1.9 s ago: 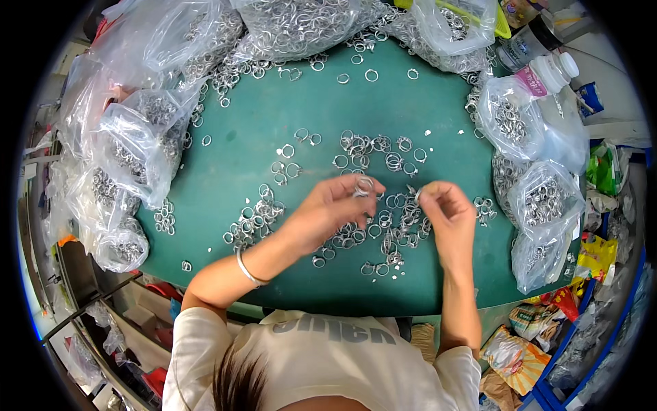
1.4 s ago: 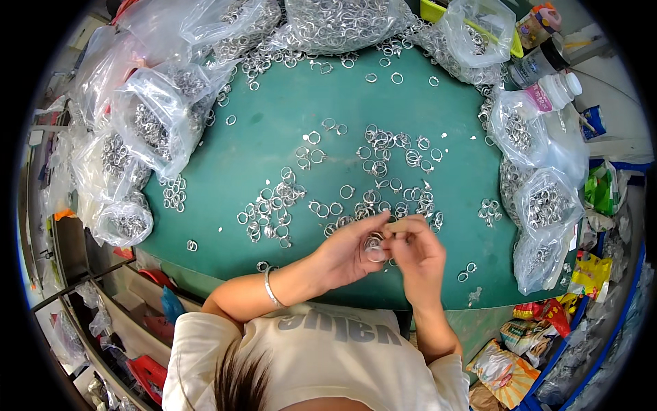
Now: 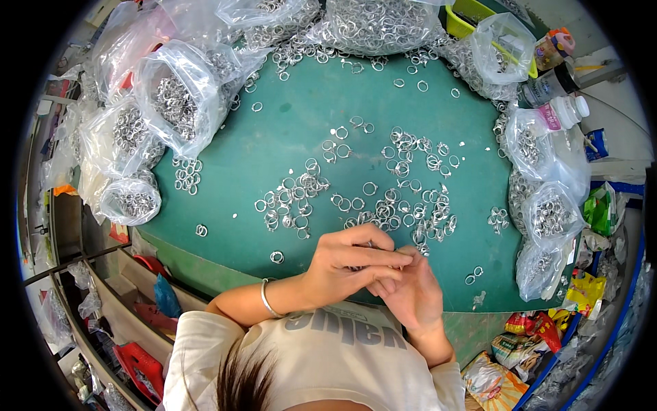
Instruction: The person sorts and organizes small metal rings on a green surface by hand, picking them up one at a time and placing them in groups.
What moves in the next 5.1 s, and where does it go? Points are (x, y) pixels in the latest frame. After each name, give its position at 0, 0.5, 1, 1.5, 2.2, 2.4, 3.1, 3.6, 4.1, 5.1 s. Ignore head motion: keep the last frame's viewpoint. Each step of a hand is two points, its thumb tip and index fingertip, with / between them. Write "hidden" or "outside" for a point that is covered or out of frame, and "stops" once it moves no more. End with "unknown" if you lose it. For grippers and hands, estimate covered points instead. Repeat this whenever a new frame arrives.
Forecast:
handful of silver rings: (355, 267) (351, 266) (352, 263) (350, 262) (352, 246) (352, 249) (355, 252) (354, 256) (355, 258) hidden
left hand: (396, 272)/(406, 258) (390, 267)/(401, 255) (391, 267)/(400, 253) (385, 256)/(387, 246) (390, 257)/(379, 250) (390, 255)/(389, 246) (388, 259)/(398, 249) (390, 267)/(402, 255) (390, 264)/(401, 256) (375, 166)/(375, 155)
right hand: (429, 259)/(393, 257) (427, 255)/(391, 253) (429, 253)/(392, 253) (431, 249)/(389, 249) (411, 270)/(386, 251) (410, 272)/(388, 246) (419, 266)/(386, 251) (419, 269)/(388, 253) (412, 266)/(385, 258) (399, 219)/(403, 200)

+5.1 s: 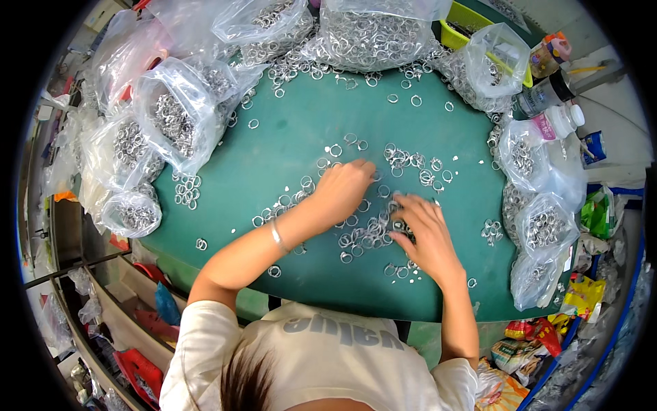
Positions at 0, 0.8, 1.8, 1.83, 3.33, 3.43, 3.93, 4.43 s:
handful of silver rings: hidden (366, 174) (348, 243) (347, 244) (186, 199) (185, 192) hidden hidden
left hand: (370, 182)/(371, 170) (373, 176)/(377, 176) (351, 209)/(380, 221) (353, 211)/(380, 223) (178, 188)/(186, 177) (178, 181)/(184, 171) (173, 197)/(178, 184) (367, 251)/(373, 237)
right hand: (394, 234)/(398, 215) (411, 192)/(407, 177) (424, 213)/(430, 194) (418, 218)/(424, 199) (421, 233)/(428, 211) (420, 233)/(426, 211) (449, 252)/(463, 235) (415, 247)/(428, 227)

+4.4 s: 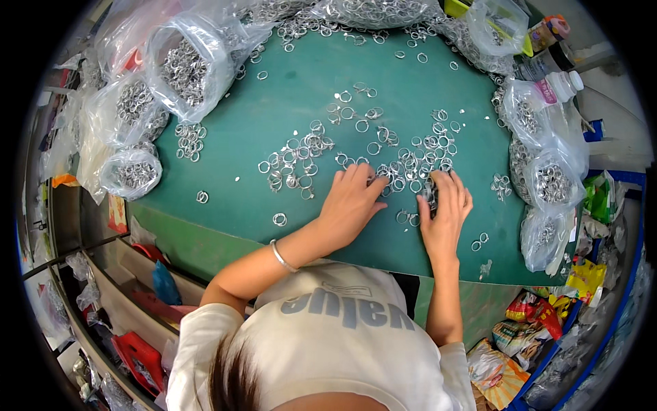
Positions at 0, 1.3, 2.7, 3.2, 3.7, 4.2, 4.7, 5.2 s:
small bunch of silver rings: hidden hidden hidden (343, 205) (343, 217) (325, 221) (296, 222) (315, 205)
silver ring: hidden hidden hidden hidden (374, 199) (349, 220) (318, 218) (338, 208)
silver ring: hidden hidden hidden hidden hidden hidden (331, 169) (352, 194)
left hand: (376, 201)/(383, 184) (357, 190)/(370, 176) (380, 173)/(385, 162) (348, 183)/(362, 183) (353, 193)/(366, 194) (341, 218)/(348, 220) (312, 218)/(318, 215) (335, 210)/(344, 190)
right hand: (425, 199)/(437, 176) (421, 182)/(430, 156) (408, 179)/(411, 153) (399, 177)/(397, 156) (379, 200)/(382, 178) (353, 218)/(356, 196) (338, 179)/(336, 156) (353, 199)/(361, 174)

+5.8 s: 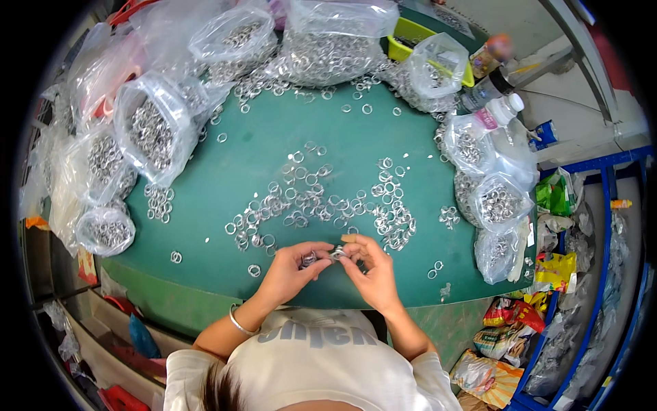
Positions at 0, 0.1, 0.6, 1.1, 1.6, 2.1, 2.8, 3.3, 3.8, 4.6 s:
silver ring: (337, 253) (372, 233) hidden hidden hidden hidden hidden hidden hidden hidden
left hand: (326, 261)/(329, 249) (325, 258)/(330, 247) (324, 245)/(326, 230) (319, 232)/(319, 213) (354, 207)/(356, 185) (359, 180)/(359, 170) (360, 169)/(360, 159) (362, 183)/(362, 178) (354, 189)/(356, 191) (344, 214)/(353, 213)
right hand: (343, 257)/(348, 235) (382, 233)/(385, 219) (392, 221)/(413, 191) (351, 229)/(355, 200) (390, 221)/(391, 202) (399, 206)/(400, 184) (372, 174)/(373, 155) (402, 201)/(404, 187) (382, 188)/(380, 167) (353, 208)/(350, 194)

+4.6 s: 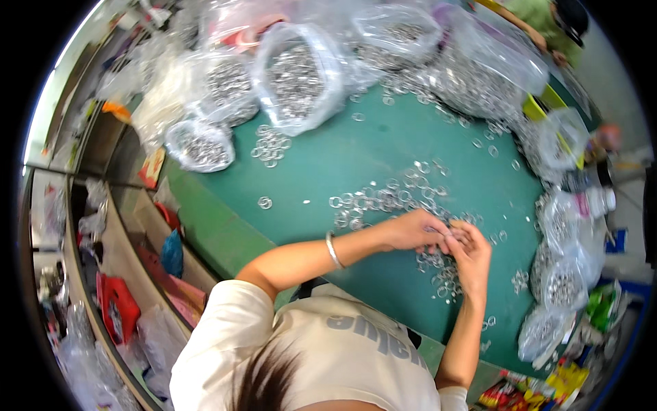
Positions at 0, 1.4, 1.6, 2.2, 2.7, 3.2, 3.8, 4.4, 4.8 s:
left hand: (441, 237)/(448, 239) (356, 250)/(371, 234) (357, 244)/(365, 209) (355, 213)/(366, 204) (323, 200)/(328, 185) (339, 243)/(353, 215) (358, 238)/(380, 229) (370, 229)/(393, 216) (385, 255)/(400, 242)
right hand: (450, 235)/(452, 221) (419, 250)/(422, 226) (401, 238)/(408, 207) (389, 236)/(389, 216) (399, 244)/(398, 218) (427, 221)/(443, 194) (419, 275)/(420, 252) (444, 260)/(448, 243) (434, 260)/(446, 242)

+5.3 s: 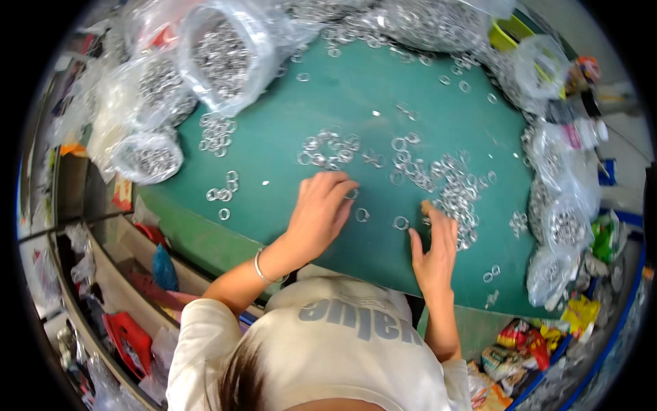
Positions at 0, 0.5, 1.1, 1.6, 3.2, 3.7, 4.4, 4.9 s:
left hand: (348, 206)/(356, 188) (278, 196)/(261, 167) (331, 172)/(341, 157) (331, 166)/(345, 153) (317, 209)/(335, 199) (320, 213)/(315, 196) (309, 166)/(316, 152) (317, 182)/(317, 173)
right hand: (418, 232)/(427, 207) (372, 200)/(377, 163) (400, 177)/(395, 165) (404, 186)/(402, 159) (335, 212)/(333, 194) (364, 204)/(362, 181) (368, 184)/(366, 163) (414, 227)/(418, 210)

